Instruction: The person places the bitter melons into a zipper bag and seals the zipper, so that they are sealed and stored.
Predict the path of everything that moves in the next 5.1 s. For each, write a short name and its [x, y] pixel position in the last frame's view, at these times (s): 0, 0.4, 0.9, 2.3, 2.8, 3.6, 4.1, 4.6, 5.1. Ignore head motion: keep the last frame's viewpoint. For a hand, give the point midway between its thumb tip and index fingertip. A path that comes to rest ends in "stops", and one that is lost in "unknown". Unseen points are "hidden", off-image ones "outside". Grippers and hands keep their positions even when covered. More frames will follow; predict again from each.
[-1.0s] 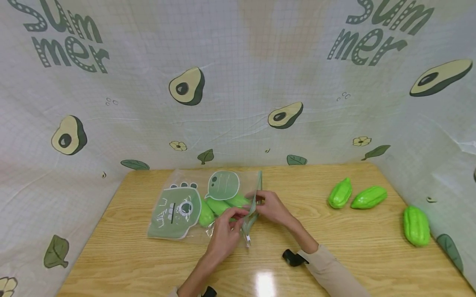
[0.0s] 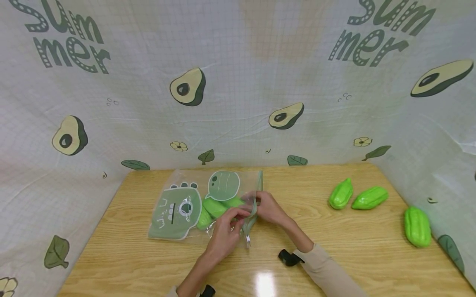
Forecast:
right hand: [244, 205] [242, 205] [242, 206] [257, 204] [267, 202] [286, 200] [301, 196] [314, 193] [324, 194]

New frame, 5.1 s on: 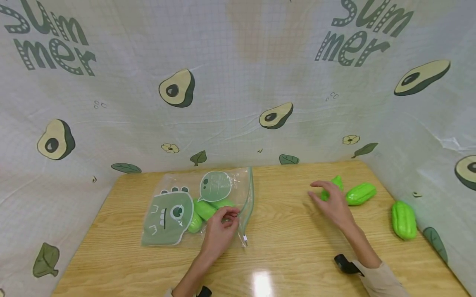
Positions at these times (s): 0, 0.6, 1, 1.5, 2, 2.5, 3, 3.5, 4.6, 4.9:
green bitter melon: [332, 189] [332, 189] [331, 190] [332, 190] [332, 189] [332, 189] [332, 189] [328, 189] [316, 187] [312, 187]
right hand: [314, 191] [322, 194] [327, 197] [328, 199] [329, 201] [333, 200] [334, 197] [332, 195] [324, 194] [320, 194]

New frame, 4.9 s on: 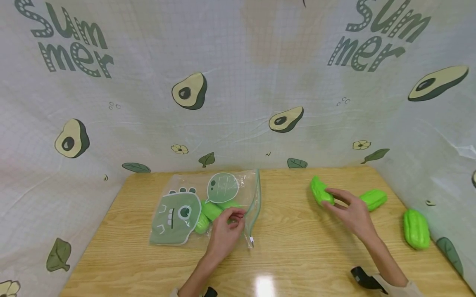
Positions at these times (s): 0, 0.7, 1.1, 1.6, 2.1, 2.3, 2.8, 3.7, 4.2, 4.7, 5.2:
green bitter melon: [321, 191] [312, 192] [304, 191] [296, 191] [286, 193] [283, 194] [275, 196] [266, 199] [262, 199] [259, 199] [256, 199]
right hand: [329, 199] [320, 199] [313, 197] [305, 199] [295, 201] [291, 201] [284, 203] [275, 207] [270, 206] [266, 204] [264, 203]

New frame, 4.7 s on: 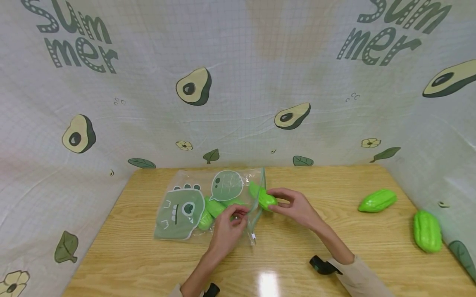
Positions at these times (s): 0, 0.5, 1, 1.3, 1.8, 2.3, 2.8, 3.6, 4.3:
green bitter melon: [263, 197] [261, 197] [258, 196] [256, 196] [251, 196] [248, 196] [246, 197] [243, 198] [238, 197]
right hand: [271, 203] [269, 202] [266, 202] [264, 201] [262, 200] [259, 200] [259, 199] [255, 201] [255, 203]

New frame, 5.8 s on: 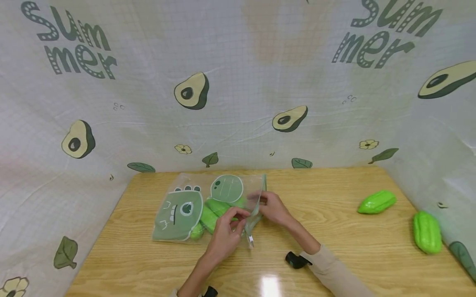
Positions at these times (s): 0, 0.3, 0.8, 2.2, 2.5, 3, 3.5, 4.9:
right hand: [252, 204] [256, 204] [261, 204] [288, 205] [294, 205] [303, 206] [314, 205] [346, 203]

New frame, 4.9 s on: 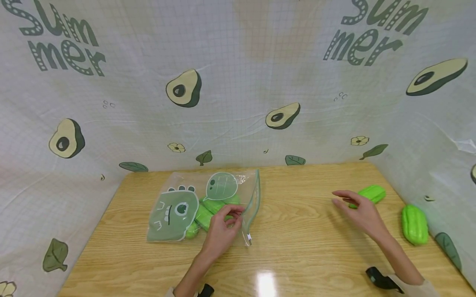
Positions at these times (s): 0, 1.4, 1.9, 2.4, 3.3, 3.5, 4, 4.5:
right hand: [338, 199] [361, 206] [363, 206] [363, 204] [361, 203] [360, 202] [360, 198] [358, 191]

